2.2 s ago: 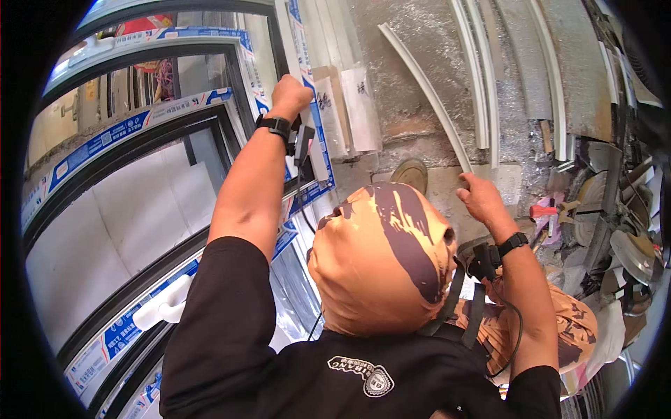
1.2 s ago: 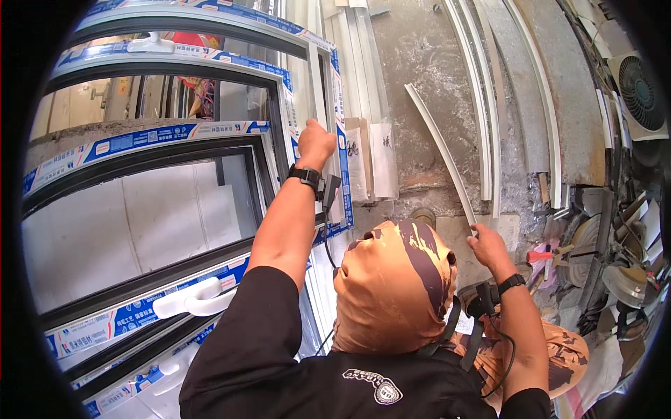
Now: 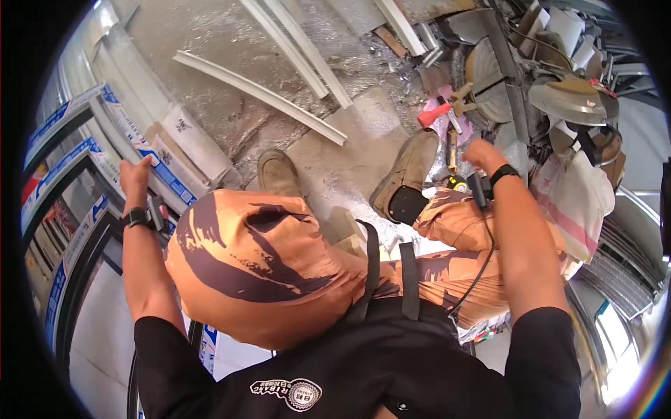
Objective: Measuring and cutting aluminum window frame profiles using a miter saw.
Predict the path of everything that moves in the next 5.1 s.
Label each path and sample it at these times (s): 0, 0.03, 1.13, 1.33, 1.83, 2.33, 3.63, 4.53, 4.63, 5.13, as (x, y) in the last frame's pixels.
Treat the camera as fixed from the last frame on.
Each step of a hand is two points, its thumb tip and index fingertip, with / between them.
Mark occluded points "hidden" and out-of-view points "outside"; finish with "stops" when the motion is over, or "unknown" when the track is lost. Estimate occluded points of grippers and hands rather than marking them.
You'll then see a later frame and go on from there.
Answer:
short white aluminum profile strip: (128, 166) (128, 164) (148, 154) (149, 144) (187, 105) hidden (254, 86) stops
yellow and black tape measure: (455, 184) (455, 184) (455, 158) (420, 131) (157, 84) (132, 118) (276, 280) (250, 251) (249, 253) (246, 257)
left hand: (148, 156)/(132, 164) (148, 156)/(133, 163) (154, 157)/(151, 161) (155, 153)/(154, 157) (191, 123)/(181, 128) (188, 140)/(122, 57) (264, 260)/(277, 260) (236, 232)/(250, 231) stops
right hand: (466, 159)/(470, 157) (464, 163)/(468, 161) (450, 152)/(455, 150) (421, 124)/(418, 109) (168, 56)/(195, 45) (149, 36)/(161, 78) (191, 141)/(205, 141) (284, 106)/(290, 103) (288, 112)/(295, 108) (311, 115)/(317, 111)

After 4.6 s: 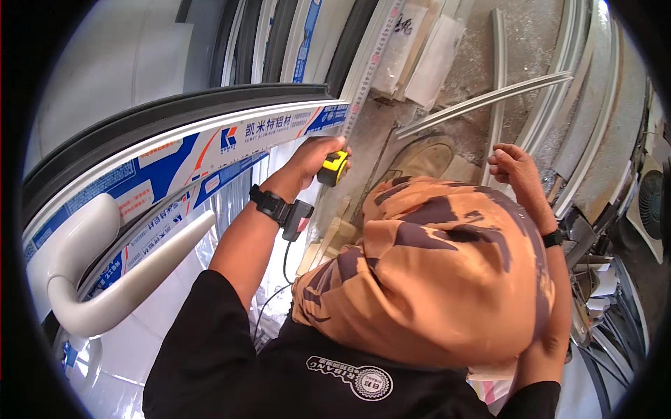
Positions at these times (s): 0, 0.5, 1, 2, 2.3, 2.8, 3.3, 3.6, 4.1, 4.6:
short white aluminum profile strip: (483, 100) (483, 100) (483, 100) (483, 100) (483, 100) (483, 100) (483, 100) (483, 100) (483, 100) (492, 74)
yellow and black tape measure: (333, 168) (329, 169) (329, 169) (327, 170) (327, 169) (333, 180) (443, 147) (478, 156) (500, 168) (511, 186)
left hand: (342, 138)/(348, 153) (340, 139)/(347, 153) (340, 139)/(347, 154) (339, 140)/(345, 155) (339, 139)/(347, 155) (345, 155)/(348, 166) (464, 135)/(455, 137) (499, 145)/(492, 146) (534, 115)/(527, 121) (482, 89)/(485, 72)
right hand: (498, 150)/(493, 147) (495, 164)/(491, 162) (494, 164)/(489, 161) (493, 163)/(489, 160) (493, 164)/(489, 162) (484, 164)/(478, 160) (470, 156)/(465, 132) (504, 153)/(493, 130) (492, 156)/(490, 145) (529, 170)/(515, 167)

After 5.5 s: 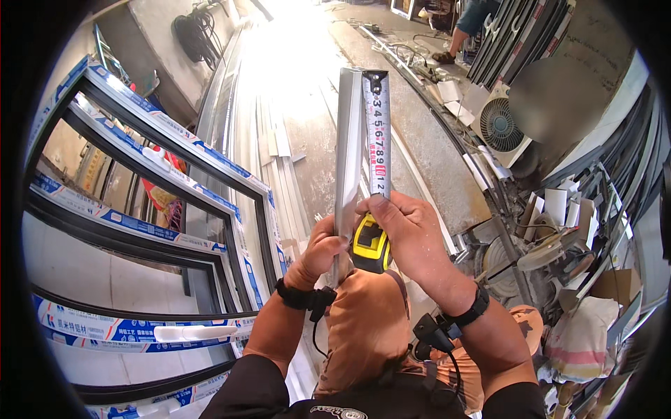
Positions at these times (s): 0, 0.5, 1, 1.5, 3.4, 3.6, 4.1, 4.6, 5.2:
short white aluminum profile strip: (346, 194) (264, 146) (263, 179) (262, 191) (345, 137) (351, 138) (397, 162) (438, 201) (467, 214)
yellow and black tape measure: (371, 243) (389, 261) (432, 295) (429, 307) (433, 266) (440, 265) (506, 266) (537, 316) (469, 330)
left hand: (343, 239)/(361, 219) (266, 168)/(292, 152) (196, 146)/(218, 125) (180, 155)/(199, 137) (375, 202)/(387, 181) (384, 203)/(398, 180) (463, 233)/(468, 217) (447, 213)/(454, 204) (472, 221)/(478, 221)
right hand: (370, 198)/(363, 215) (374, 225)/(374, 233) (414, 262)/(416, 273) (411, 270)/(418, 279) (411, 249)/(420, 231) (417, 249)/(431, 238) (494, 244)/(503, 237) (531, 297)/(528, 307) (471, 326)/(473, 330)

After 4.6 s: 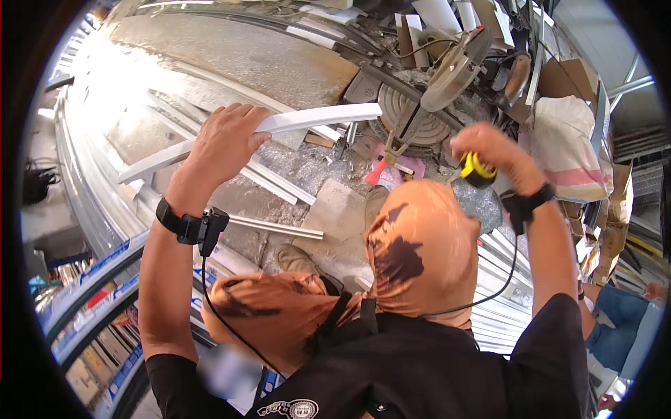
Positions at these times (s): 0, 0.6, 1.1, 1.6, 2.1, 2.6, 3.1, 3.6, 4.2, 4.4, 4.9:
short white aluminum profile strip: (250, 128) (330, 90) (344, 81) (351, 75) (355, 77) stops
yellow and black tape measure: (477, 170) (415, 208) (407, 210) stops
miter saw with yellow blade guard: (456, 71) (456, 71) (456, 71) (456, 71) (459, 65) (451, 106) (452, 129) (453, 135) (453, 131) (454, 133) (456, 137)
left hand: (264, 135)/(264, 118) (336, 97)/(343, 90) (349, 89)/(352, 74) (364, 89)/(359, 65) (371, 92)/(357, 67) (371, 92)/(353, 70) (370, 91)/(352, 67) (369, 91)/(351, 67) stops
right hand: (455, 146)/(460, 159) (415, 199)/(422, 200) (604, 216)/(601, 214) unknown

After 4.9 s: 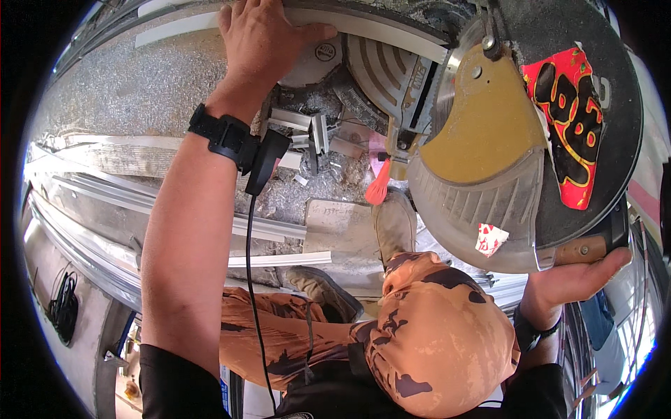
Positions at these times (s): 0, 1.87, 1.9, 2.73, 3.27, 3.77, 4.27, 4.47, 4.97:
short white aluminum profile strip: (292, 16) (290, 16) (290, 17) (287, 10) (174, 109) (185, 299) (225, 282) (229, 285) (232, 286)
miter saw with yellow blade guard: (519, 145) (512, 140) (512, 140) (494, 137) (561, 90) (487, 173) stops
left hand: (321, 28)/(275, 2) (331, 33)/outside (331, 32)/outside (333, 25)/outside (162, 128)/(163, 105) (159, 295)/(142, 290) (225, 280)/(221, 279) (232, 284)/(233, 281) (230, 283)/(230, 282)
right hand: (626, 252)/(610, 207) (626, 253)/(576, 212) (626, 254)/(575, 212) (571, 260)/(531, 200) unknown

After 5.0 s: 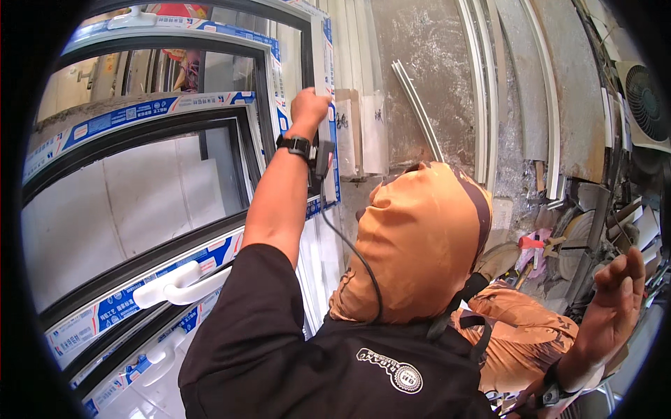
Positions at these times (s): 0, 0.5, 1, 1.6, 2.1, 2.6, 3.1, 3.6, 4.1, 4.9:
short white aluminum profile strip: (322, 100) (317, 101) (314, 100) (312, 104) stops
left hand: (330, 96)/(323, 96) (328, 95)/(314, 96) (321, 97)/(312, 95) (323, 99)/(309, 97) (322, 98)/(309, 99) (317, 98)/(305, 100) (322, 101)/(307, 101) (324, 100)/(308, 98) (320, 101)/(308, 103) (316, 65)/(306, 73)
right hand: (628, 285)/(631, 249) (599, 264)/(600, 240) (567, 272)/(569, 251) (543, 276)/(545, 252) (529, 285)/(536, 254) stops

